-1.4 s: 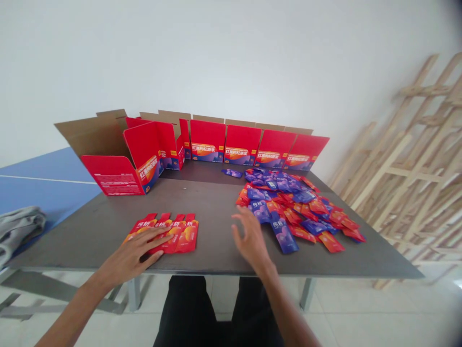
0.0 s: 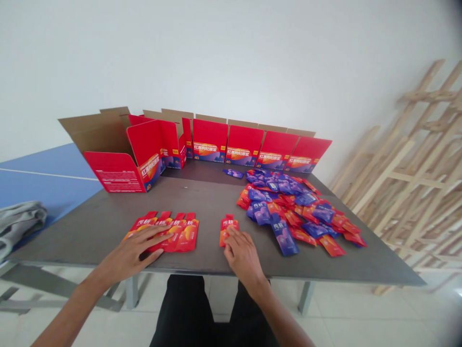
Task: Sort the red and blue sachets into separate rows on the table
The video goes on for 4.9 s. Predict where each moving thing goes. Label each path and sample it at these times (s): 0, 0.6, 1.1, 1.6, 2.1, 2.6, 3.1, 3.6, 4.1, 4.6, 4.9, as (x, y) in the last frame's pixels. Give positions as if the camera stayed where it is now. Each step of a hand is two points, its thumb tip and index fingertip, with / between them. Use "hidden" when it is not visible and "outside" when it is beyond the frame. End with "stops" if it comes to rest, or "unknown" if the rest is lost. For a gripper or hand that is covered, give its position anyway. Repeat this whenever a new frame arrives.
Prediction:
red sachet: (228, 231) (202, 231) stops
red sachet: (331, 246) (331, 246) (331, 246) (328, 246) (263, 221) (222, 230) (217, 232) stops
red sachet: hidden hidden hidden hidden hidden hidden hidden hidden (329, 213) (273, 214) (154, 225)
left hand: (161, 251)/(172, 234) (162, 252)/(172, 234) (160, 252)/(171, 234) (159, 251)/(170, 234) (160, 251)/(172, 233) (161, 251)/(171, 234) (160, 251)/(171, 234) (157, 250)/(169, 232) (130, 228)/(136, 221) (137, 231)/(144, 222) (132, 229)/(142, 224)
right hand: (231, 243)/(222, 242) (196, 250)/(191, 248) (289, 214)/(286, 209) (311, 216)/(307, 212) (273, 238)/(264, 230) (218, 251)/(211, 247) (214, 256)/(213, 248) (327, 215)/(325, 210) (326, 216)/(323, 213) (277, 224)/(272, 221) (157, 236)/(155, 229)

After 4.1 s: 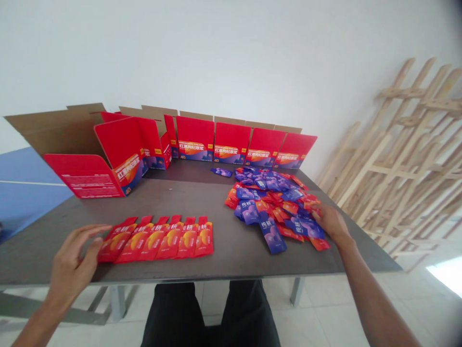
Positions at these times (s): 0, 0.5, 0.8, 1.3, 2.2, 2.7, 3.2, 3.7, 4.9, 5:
red sachet: (315, 208) (258, 214) (127, 235) (116, 238) (125, 237) stops
red sachet: hidden (232, 197) (232, 197) (232, 197) (232, 197) (232, 197) (228, 188) (159, 229) (149, 238) (149, 238)
left hand: (103, 239)/(111, 231) (113, 241)/(122, 230) (107, 240)/(120, 233) (106, 240)/(120, 232) (111, 257)/(125, 235) (113, 256)/(127, 234) (115, 257)/(128, 235) (118, 259)/(131, 235) (123, 259)/(133, 235) (123, 259)/(133, 235)
right hand: (313, 211)/(311, 209) (264, 224)/(259, 222) (135, 246)/(133, 238) (120, 252)/(121, 247) (242, 202)/(237, 199) (232, 199)/(231, 194) (231, 193)/(228, 192) (163, 238)/(159, 231) (219, 205)/(217, 199) (251, 194)/(249, 190)

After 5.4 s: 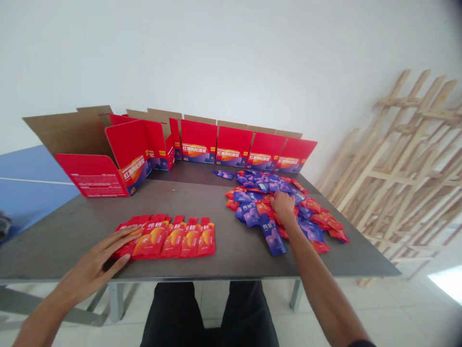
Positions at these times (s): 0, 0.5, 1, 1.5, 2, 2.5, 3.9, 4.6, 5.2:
red sachet: hidden (284, 200) (194, 221) (171, 233) (169, 237) stops
red sachet: hidden hidden hidden hidden hidden (294, 206) (189, 228) (189, 235) (189, 235)
left hand: (129, 257)/(138, 233) (130, 257)/(139, 235) (131, 258)/(140, 238) (130, 258)/(141, 235) (129, 254)/(140, 235) (130, 252)/(140, 232) (164, 260)/(170, 244) (140, 254)/(150, 241) (114, 243)/(126, 228)
right hand: (274, 198)/(276, 198) (283, 196)/(281, 197) (195, 232)/(186, 226) (159, 257)/(153, 248) (283, 205)/(281, 200) (292, 212)/(290, 200) (176, 237)/(194, 225) (270, 203)/(264, 200) (274, 205)/(268, 201)

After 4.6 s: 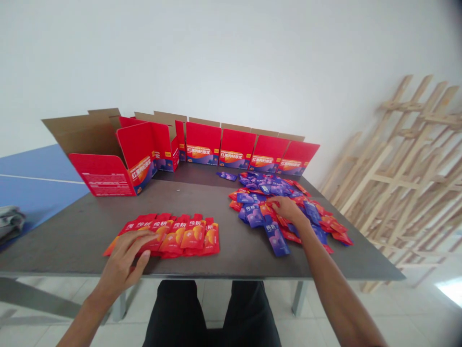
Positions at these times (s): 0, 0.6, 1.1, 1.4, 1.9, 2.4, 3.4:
red sachet: hidden (278, 209) (186, 215) (144, 228) (147, 229) stops
red sachet: hidden hidden hidden hidden (264, 208) (262, 203) (250, 193)
left hand: (146, 251)/(156, 238) (122, 240)/(134, 226) (130, 240)/(143, 229) (126, 239)/(139, 224) (134, 241)/(142, 228) stops
right hand: (273, 204)/(267, 202) (276, 207)/(271, 203) (193, 227)/(182, 218) (140, 243)/(142, 229) (144, 244)/(147, 232) (260, 205)/(269, 202) (245, 195)/(254, 185)

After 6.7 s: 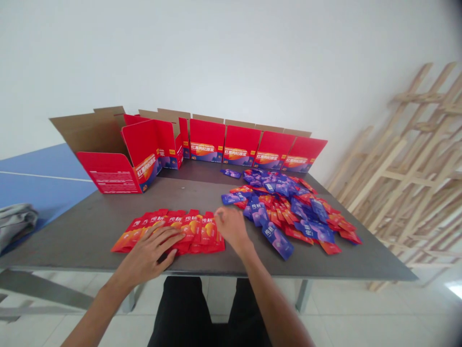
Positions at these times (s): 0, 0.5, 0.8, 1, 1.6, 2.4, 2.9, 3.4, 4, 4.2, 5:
red sachet: hidden (271, 204) (277, 205) (280, 205) (172, 221) (165, 226) (165, 226) (165, 226) (165, 226) hidden hidden
red sachet: hidden hidden hidden hidden hidden hidden (287, 212) (290, 195) (195, 234) (185, 248) (185, 227)
left hand: (174, 249)/(185, 236) (166, 256)/(178, 244) (161, 258)/(171, 245) (152, 253)/(161, 239) (149, 240)/(155, 219) (150, 243)/(159, 224) (149, 244)/(158, 225) (147, 243)/(156, 226) (199, 258)/(198, 235) (185, 251)/(201, 273) (172, 239)/(178, 224)
right hand: (219, 214)/(217, 216) (268, 199)/(276, 201) unknown

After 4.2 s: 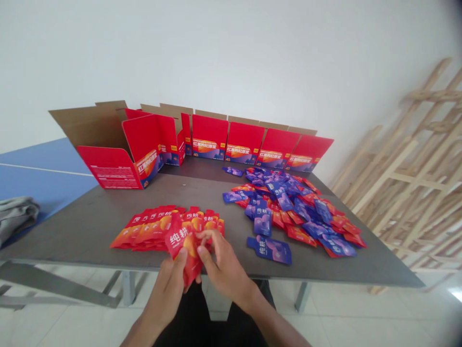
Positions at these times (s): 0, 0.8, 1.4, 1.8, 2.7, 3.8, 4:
red sachet: (183, 248) (185, 225) (183, 224) (183, 224) (183, 224) hidden hidden
left hand: (184, 250)/(200, 273) (172, 237)/(178, 222) (171, 238)/(177, 225) (168, 241)/(174, 228) (164, 247)/(169, 237) (182, 244)/(180, 265) (183, 244)/(182, 266)
right hand: (199, 250)/(196, 242) (186, 218)/(191, 230) (207, 208)/(212, 219) (259, 187)/(258, 190) unknown

